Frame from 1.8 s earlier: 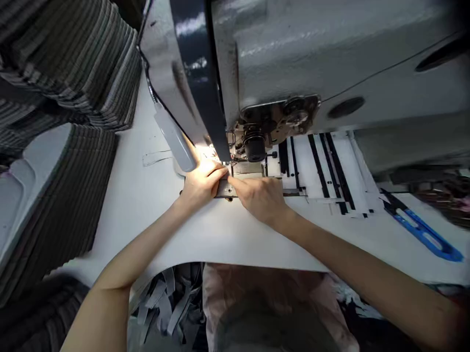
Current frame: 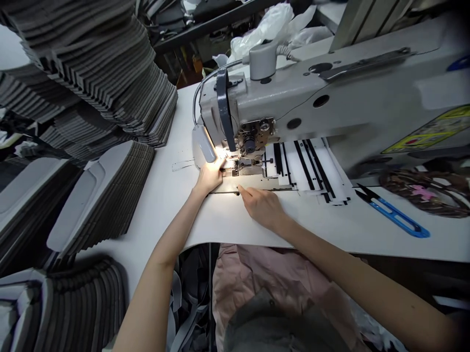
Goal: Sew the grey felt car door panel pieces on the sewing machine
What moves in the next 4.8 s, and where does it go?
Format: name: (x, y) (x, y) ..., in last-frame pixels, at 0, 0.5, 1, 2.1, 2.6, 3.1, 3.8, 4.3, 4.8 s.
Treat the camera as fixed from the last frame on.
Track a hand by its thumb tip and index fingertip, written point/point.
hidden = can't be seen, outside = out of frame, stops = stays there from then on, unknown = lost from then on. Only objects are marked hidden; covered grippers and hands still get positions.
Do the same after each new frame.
grey and black panel with orange trim: (208, 156) (185, 214) (197, 247) (175, 236) (180, 228) (186, 214) (191, 198) (191, 194) (188, 194)
long grey felt panel: (26, 186) (26, 186) hidden (203, 272) (211, 249) (215, 231) (216, 236) (214, 245) (211, 247)
white strip with black edge: hidden hidden hidden hidden hidden hidden hidden (298, 166) (285, 189)
left hand: (223, 166)/(229, 161) (193, 213)/(201, 208) unknown
right hand: (247, 195)/(238, 186) (210, 216)/(215, 176) (189, 197)/(183, 185) (225, 197)/(223, 202) (234, 206)/(236, 215) (242, 192)/(239, 201) (249, 190)/(245, 195) (291, 164)/(289, 162) unknown

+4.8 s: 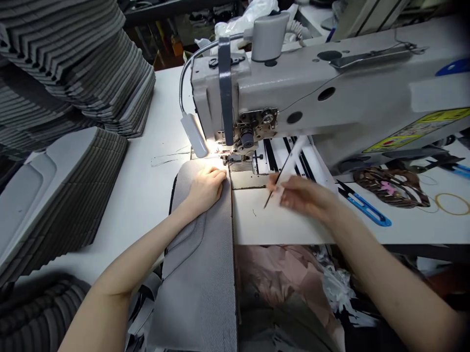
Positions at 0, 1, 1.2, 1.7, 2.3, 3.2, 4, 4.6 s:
long grey felt panel: (202, 254) (203, 244) (199, 244) (198, 236) (199, 223) (200, 202) (196, 180) (194, 174)
white strip with black edge: (275, 186) (244, 251) (230, 249) (230, 232) (229, 216) (226, 194) (228, 173) (227, 168)
left hand: (219, 180)/(227, 181) (224, 181)/(231, 177) (222, 187)/(230, 182) (225, 178)/(230, 179) (228, 180)/(232, 180) (228, 173)/(230, 176) (229, 183)/(234, 183) (230, 179)/(229, 184)

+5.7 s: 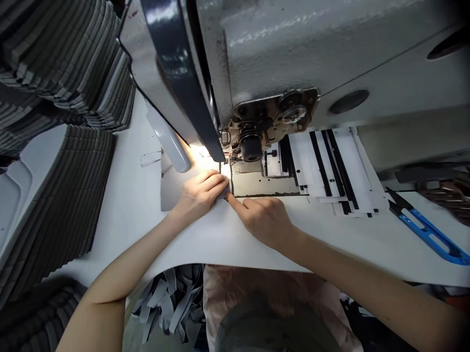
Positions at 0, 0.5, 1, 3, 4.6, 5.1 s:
long grey felt panel: (184, 174) (177, 175) (172, 166) hidden hidden hidden
short grey felt panel with black face: (26, 178) (26, 178) (26, 178) hidden hidden (162, 252)
left hand: (219, 186)/(232, 184) (216, 175)/(227, 173) (214, 166)/(223, 167) unknown
right hand: (248, 202)/(229, 196) (244, 185)/(228, 179) (243, 182)/(227, 175) unknown

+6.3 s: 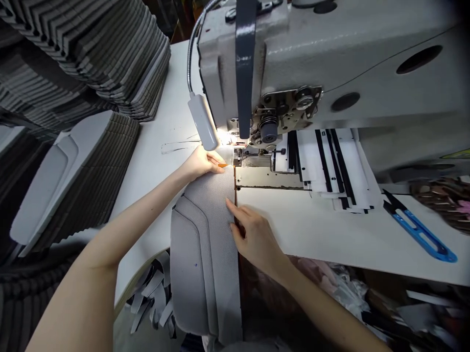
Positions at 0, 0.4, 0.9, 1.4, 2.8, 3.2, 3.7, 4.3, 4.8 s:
short grey felt panel with black face: (206, 249) (208, 242) (207, 231) (207, 230) (210, 239) (206, 239) (209, 234) (210, 233) (212, 223)
white strip with black edge: hidden hidden hidden hidden (293, 193) (233, 238) (235, 233) (236, 230) (237, 217)
left hand: (227, 174)/(224, 165) (228, 172)/(224, 165) (231, 161)/(224, 156) unknown
right hand: (236, 224)/(223, 200) (237, 223)/(224, 200) (239, 210)/(227, 189) (239, 207)/(229, 186) (284, 217)/(281, 203) (230, 294)/(218, 284) (235, 289)/(223, 283) (243, 279)/(242, 281) (245, 268)/(245, 232)

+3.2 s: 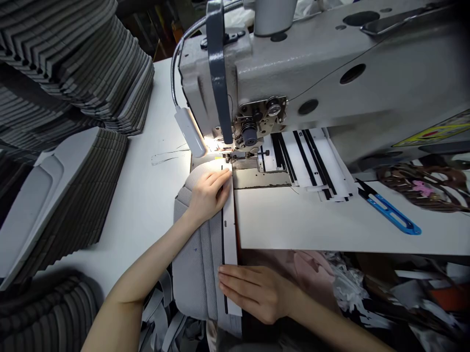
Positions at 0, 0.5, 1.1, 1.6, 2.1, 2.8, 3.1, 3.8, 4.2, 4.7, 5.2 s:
short grey felt panel with black face: (204, 244) (206, 239) (207, 239) (208, 228) (208, 224) (204, 210) (203, 204) (201, 189) (201, 182) (201, 175) (199, 168)
white strip with black edge: (230, 240) (231, 234) (232, 233) (232, 220) (233, 218) (229, 205) (229, 200) (228, 189) (228, 179) (228, 172) (229, 167)
left hand: (226, 185)/(234, 176) (223, 185)/(234, 174) (226, 181)/(233, 180) (229, 190)/(236, 182) (232, 222)/(244, 204) (228, 201)/(236, 189) (227, 191)/(237, 181) (227, 182)/(236, 174) (228, 191)/(236, 182) (229, 182)/(234, 179) (228, 180)/(232, 182)
right hand: (233, 297)/(220, 289) (236, 291)/(225, 286) (245, 282)/(244, 283) (245, 269)/(241, 233) (247, 266)/(240, 231) (234, 257)/(237, 222) (233, 251)/(232, 217) (230, 229)/(231, 203) (229, 216)/(229, 193) (230, 201)/(236, 174) (233, 187)/(233, 176)

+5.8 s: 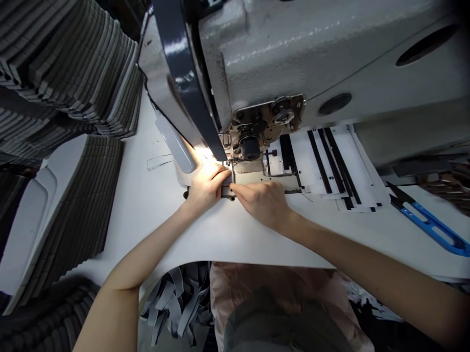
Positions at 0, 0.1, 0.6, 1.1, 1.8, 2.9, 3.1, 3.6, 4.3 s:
short grey felt panel with black face: (195, 166) (194, 165) (198, 160) (200, 158) (194, 156) (23, 230) (140, 258) (156, 241) (230, 254)
orange fabric strip: hidden hidden hidden hidden hidden (54, 212) (160, 227) hidden hidden
white strip with black edge: (228, 171) (228, 169) hidden hidden hidden hidden hidden (183, 221) hidden
long grey felt panel: hidden hidden hidden hidden outside outside outside outside (195, 295)
left hand: (221, 176)/(232, 174) (222, 176)/(232, 174) (220, 167)/(226, 170) (218, 161)/(225, 168) (217, 166)/(223, 172) outside outside (170, 327)/(161, 334) (212, 177)/(211, 174)
right hand: (242, 189)/(240, 198) (242, 187)/(239, 194) (243, 178)/(233, 179) (242, 182)/(232, 179) (242, 185)/(232, 180) (71, 226)/outside (131, 205)/(103, 179) (162, 211)/(170, 205) (226, 225)/(224, 228)

